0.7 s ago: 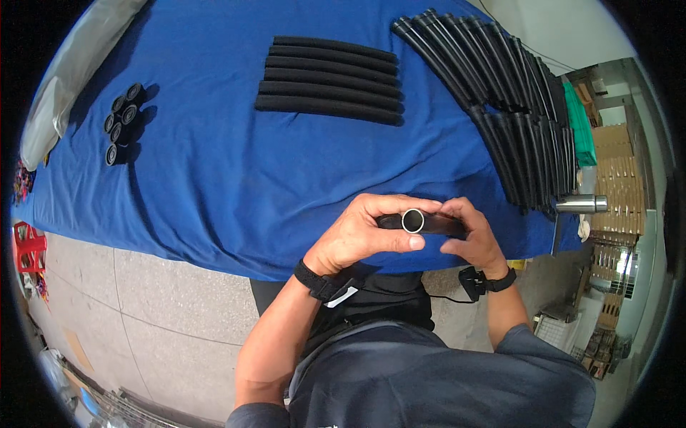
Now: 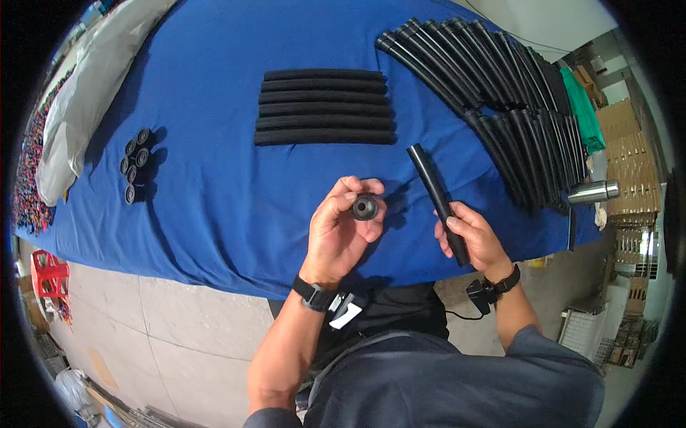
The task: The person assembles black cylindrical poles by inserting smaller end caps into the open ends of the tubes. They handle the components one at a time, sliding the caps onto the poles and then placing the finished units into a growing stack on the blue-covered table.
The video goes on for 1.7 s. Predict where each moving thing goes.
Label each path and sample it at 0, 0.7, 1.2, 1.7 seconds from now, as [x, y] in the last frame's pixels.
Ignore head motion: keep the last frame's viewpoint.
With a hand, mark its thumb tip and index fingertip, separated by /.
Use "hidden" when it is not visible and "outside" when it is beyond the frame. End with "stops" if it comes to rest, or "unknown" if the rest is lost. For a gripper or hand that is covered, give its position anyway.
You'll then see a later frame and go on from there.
black round end cap: [364, 208] [407, 229] [416, 223] [415, 225]
left hand: [347, 191]/[364, 182] [379, 192]/[417, 199] [397, 212]/[423, 193] [396, 207]/[421, 195]

